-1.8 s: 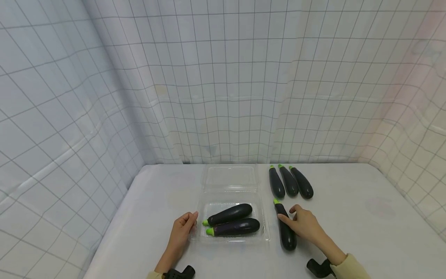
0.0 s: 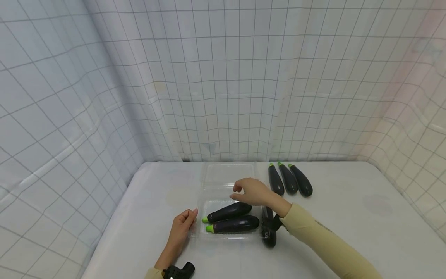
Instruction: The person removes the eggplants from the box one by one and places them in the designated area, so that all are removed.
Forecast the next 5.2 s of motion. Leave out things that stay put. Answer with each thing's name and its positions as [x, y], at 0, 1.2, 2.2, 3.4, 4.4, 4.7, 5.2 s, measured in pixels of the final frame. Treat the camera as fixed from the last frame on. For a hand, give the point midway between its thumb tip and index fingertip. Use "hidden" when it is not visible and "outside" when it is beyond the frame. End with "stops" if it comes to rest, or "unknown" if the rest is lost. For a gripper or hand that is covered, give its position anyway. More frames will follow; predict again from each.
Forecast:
dark eggplant with green stem: [268, 224] [268, 224] [274, 224] [288, 224] stops
right hand: [226, 195] [251, 185] [266, 207] [277, 207] [278, 196] [265, 190] [235, 190]

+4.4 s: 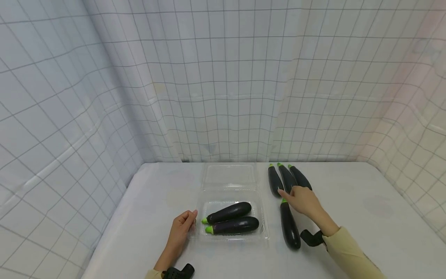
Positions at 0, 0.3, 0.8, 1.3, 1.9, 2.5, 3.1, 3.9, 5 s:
right hand: [278, 197] [265, 191] [235, 191] [215, 202] [212, 212] [212, 214] [214, 215] [216, 215] [216, 211]

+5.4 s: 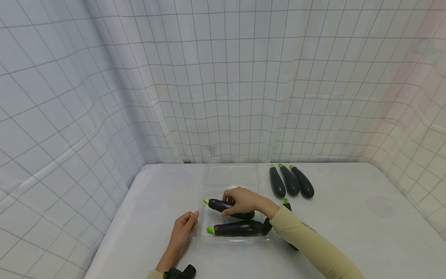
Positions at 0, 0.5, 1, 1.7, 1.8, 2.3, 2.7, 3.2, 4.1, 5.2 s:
dark eggplant with green stem: [230, 209] [229, 206] [230, 202] [237, 195] [239, 193] [249, 186] [258, 183] [274, 183] [300, 202] [310, 222]
right hand: [215, 209] [214, 205] [215, 200] [221, 192] [223, 189] [235, 181] [246, 177] [262, 177] [287, 193] [297, 213]

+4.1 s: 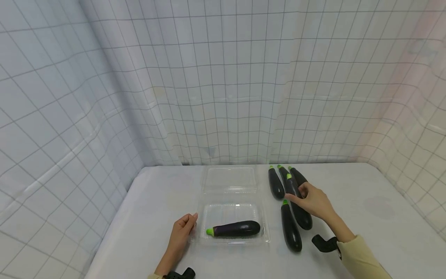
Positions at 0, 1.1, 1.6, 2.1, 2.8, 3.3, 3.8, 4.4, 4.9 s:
dark eggplant with green stem: [298, 203] [309, 223] stops
right hand: [286, 194] [296, 214] [294, 214] [292, 213] [295, 212] [297, 203] [284, 195] [259, 193] [236, 200]

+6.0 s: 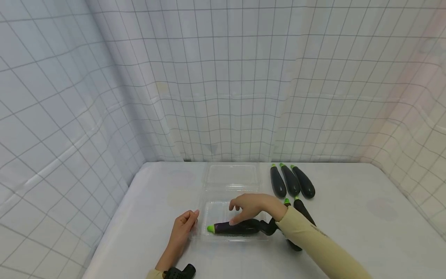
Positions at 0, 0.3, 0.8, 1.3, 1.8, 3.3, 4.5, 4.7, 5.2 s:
dark purple eggplant with green stem: [236, 227] [236, 227] [236, 227] [237, 228] [237, 227] [235, 213] [239, 205] [241, 202] [248, 193]
right hand: [223, 217] [225, 220] [224, 223] [225, 226] [224, 226] [222, 211] [225, 202] [227, 199] [236, 189]

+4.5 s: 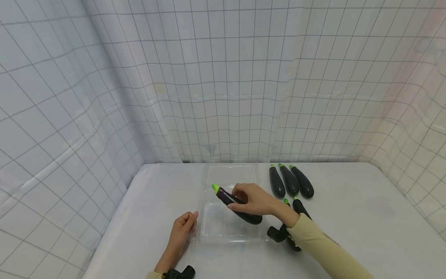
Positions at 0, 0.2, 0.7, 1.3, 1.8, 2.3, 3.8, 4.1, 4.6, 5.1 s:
dark purple eggplant with green stem: [238, 205] [240, 202] [247, 193] [258, 189] [276, 185] [293, 184] [319, 213] [321, 219] [321, 222] hidden
right hand: [224, 203] [226, 200] [235, 190] [248, 185] [266, 180] [285, 179] [307, 206] [307, 212] [307, 214] unknown

